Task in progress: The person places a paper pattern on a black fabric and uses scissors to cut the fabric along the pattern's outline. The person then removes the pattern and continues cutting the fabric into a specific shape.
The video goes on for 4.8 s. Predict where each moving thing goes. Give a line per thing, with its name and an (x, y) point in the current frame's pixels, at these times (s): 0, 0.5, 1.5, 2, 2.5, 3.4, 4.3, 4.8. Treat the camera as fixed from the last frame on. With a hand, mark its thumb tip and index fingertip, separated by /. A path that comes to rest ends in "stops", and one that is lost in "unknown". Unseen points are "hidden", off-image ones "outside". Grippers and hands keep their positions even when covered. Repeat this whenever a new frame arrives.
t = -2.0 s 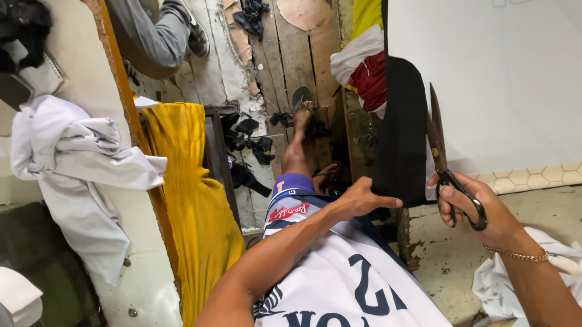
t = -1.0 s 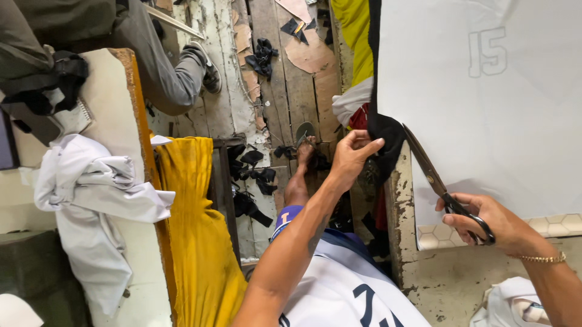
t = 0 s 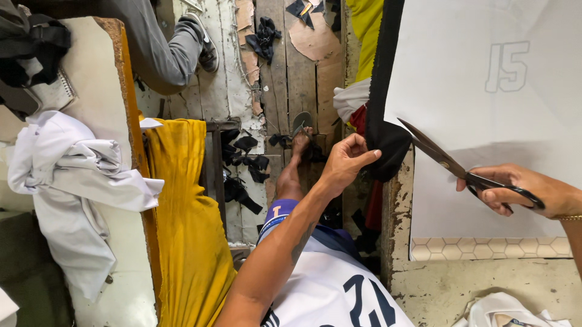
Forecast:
black-handled tailor scissors: (466, 174) (468, 166) (445, 142) (433, 138) (427, 188) (392, 177) (385, 171) (394, 145)
black fabric scrap: (388, 147) (383, 149) (377, 144) (381, 142) hidden hidden hidden hidden
left hand: (379, 153)/(363, 152) (375, 152)/(358, 152) (370, 150)/(352, 148) (374, 154)/(356, 152) (371, 105)/(373, 103) (380, 108)/(372, 110) stops
right hand: (478, 194)/(456, 194) (483, 187)/(458, 183) (458, 167)/(446, 160) (441, 163)/(438, 162) (433, 221)/(421, 212) (379, 199)/(369, 192) (370, 194)/(371, 191) (378, 164)/(374, 161)

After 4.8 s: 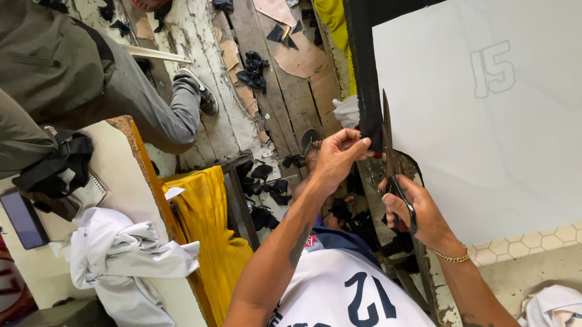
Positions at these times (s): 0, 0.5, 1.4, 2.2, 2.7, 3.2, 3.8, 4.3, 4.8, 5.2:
black-handled tailor scissors: (393, 171) (390, 158) (387, 117) (383, 106) (378, 112) (367, 158) (285, 92) (277, 62) (298, 46) (309, 51)
large black fabric sheet: (368, 14) (368, 14) (368, 14) (368, 14) (368, 14) (368, 14) outside outside outside outside
narrow black fabric strip: (367, 104) (367, 102) (369, 96) (367, 86) (346, 54) hidden hidden hidden hidden hidden
left hand: (369, 140)/(365, 139) (366, 140)/(362, 139) (365, 142)/(362, 141) (363, 140)/(359, 141) (341, 86)/(335, 78) (360, 3)/(355, 10) (359, 5)/outside outside (355, 7)/(327, 2) (354, 9)/outside
right hand: (382, 194)/(378, 188) (379, 183)/(378, 179) (378, 141)/(376, 141) (368, 129)/(372, 128) (366, 141)/(367, 138) (358, 183)/(359, 179) (264, 105)/(267, 98) (251, 61)/(257, 62) (270, 42)/(274, 39) (279, 37)/(283, 42)

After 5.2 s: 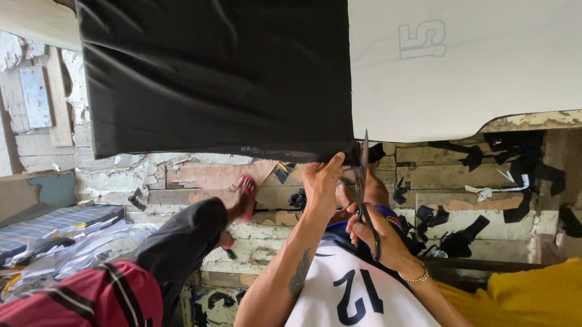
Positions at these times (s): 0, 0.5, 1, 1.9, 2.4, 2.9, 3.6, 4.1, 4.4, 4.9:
black-handled tailor scissors: (363, 198) (362, 198) (361, 189) (355, 142) (356, 128) (358, 96) (361, 45) (364, 9) outside outside
large black fabric sheet: (220, 77) (216, 82) (214, 86) (215, 74) (209, 59) (215, 57) (215, 23) outside stops
left hand: (342, 155)/(317, 178) (342, 153)/(317, 175) (342, 153)/(322, 175) (342, 158)/(340, 159) (343, 159)/(339, 164) (342, 165)/(340, 164) (339, 159)/(332, 168) (342, 150)/(317, 158) (341, 149)/(318, 153) (342, 147)/(323, 159)
right hand: (351, 223)/(347, 214) (347, 218)/(354, 217) (346, 212)/(350, 211) (338, 157)/(350, 173) (341, 144)/(354, 160) (341, 114)/(353, 128) (345, 61)/(354, 86) (349, 25)/(358, 51) (342, 16)/(356, 38) outside

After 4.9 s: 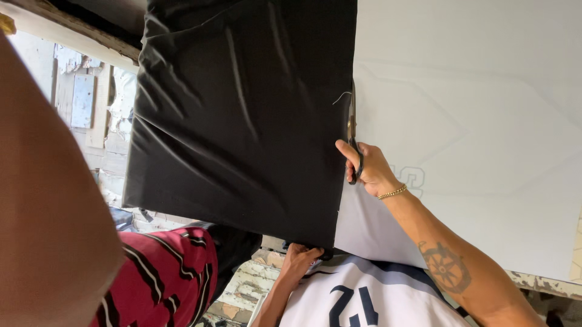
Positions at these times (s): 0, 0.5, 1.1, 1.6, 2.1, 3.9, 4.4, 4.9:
black-handled tailor scissors: (353, 134) (353, 113) (348, 80) (347, 64) (349, 40) outside outside (460, 6)
large black fabric sheet: (241, 123) (244, 122) (245, 126) (251, 131) (251, 137) hidden hidden (237, 104)
left hand: (323, 251)/(303, 261) (322, 249)/(304, 255) (323, 249)/(303, 256) (322, 249)/(313, 249) (325, 252)/(309, 253) unknown
right hand: (336, 142)/(350, 159) (336, 119)/(346, 135) (335, 88)/(340, 103) (331, 69)/(339, 84) (332, 46)/(341, 61) outside outside (440, 27)/(437, 41)

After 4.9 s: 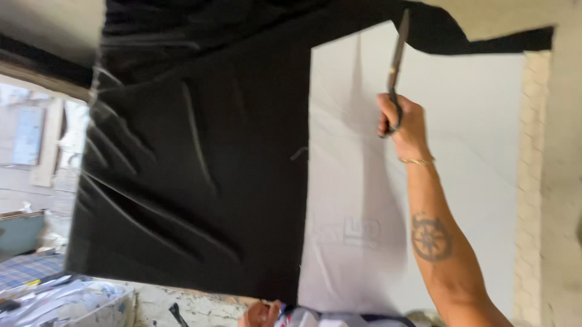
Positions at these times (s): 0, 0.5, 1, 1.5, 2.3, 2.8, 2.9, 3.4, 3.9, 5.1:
black-handled tailor scissors: (394, 80) outside outside outside outside outside outside outside outside outside
white paper pattern marked 15: (414, 177) (414, 177) (416, 186) (403, 170) (412, 100) (405, 77) (404, 74) (418, 130) (411, 144) (397, 162)
black fabric garment piece: hidden hidden hidden hidden (432, 204) (450, 140) (440, 133) (416, 178) (405, 189) (375, 196)
left hand: (278, 302)/(266, 322) (304, 311)/(296, 302) (316, 316)/(319, 311) (318, 312)/(317, 308) (350, 241)/(347, 224) (365, 132)/(365, 119) (379, 162)/(379, 145) (377, 167)/(376, 153) (454, 240)/(443, 207) (471, 313)/(484, 289)
right hand: (379, 97)/(378, 108) (560, 261)/(568, 275) (558, 295)/outside (524, 312)/(535, 324) (515, 240)/(509, 227) (525, 149)/(523, 141) (511, 180)/(505, 156) (487, 260)/(476, 243) (576, 287)/outside outside

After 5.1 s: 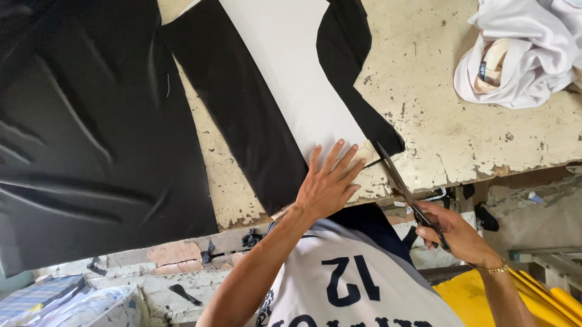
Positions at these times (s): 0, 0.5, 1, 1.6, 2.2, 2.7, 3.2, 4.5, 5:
black-handled tailor scissors: (409, 200) (401, 193) (401, 190) (390, 172) (380, 154) (371, 138) (359, 122) (336, 97) (324, 88)
white paper pattern marked 15: (296, 77) (300, 87) (301, 88) (302, 89) (300, 84) (299, 77) (291, 68) (278, 53) (277, 45)
black fabric garment piece: (241, 104) (244, 115) (244, 116) (243, 116) (242, 113) (240, 107) (238, 98) (239, 95) (239, 90)
left hand: (360, 186)/(365, 160) (359, 188)/(363, 164) (359, 187)/(362, 163) (358, 185)/(362, 161) (358, 183)/(362, 160) (353, 180)/(349, 164) (325, 170)/(323, 162) (284, 169)/(287, 157) (281, 174)/(285, 163)
right hand: (416, 230)/(412, 203) (402, 222)/(399, 205) (404, 223)/(407, 210) (388, 204)/(396, 189) (374, 188)/(390, 172) (363, 170)/(380, 157) (352, 155)/(373, 142) (320, 126)/(350, 126) (304, 112)/(336, 114)

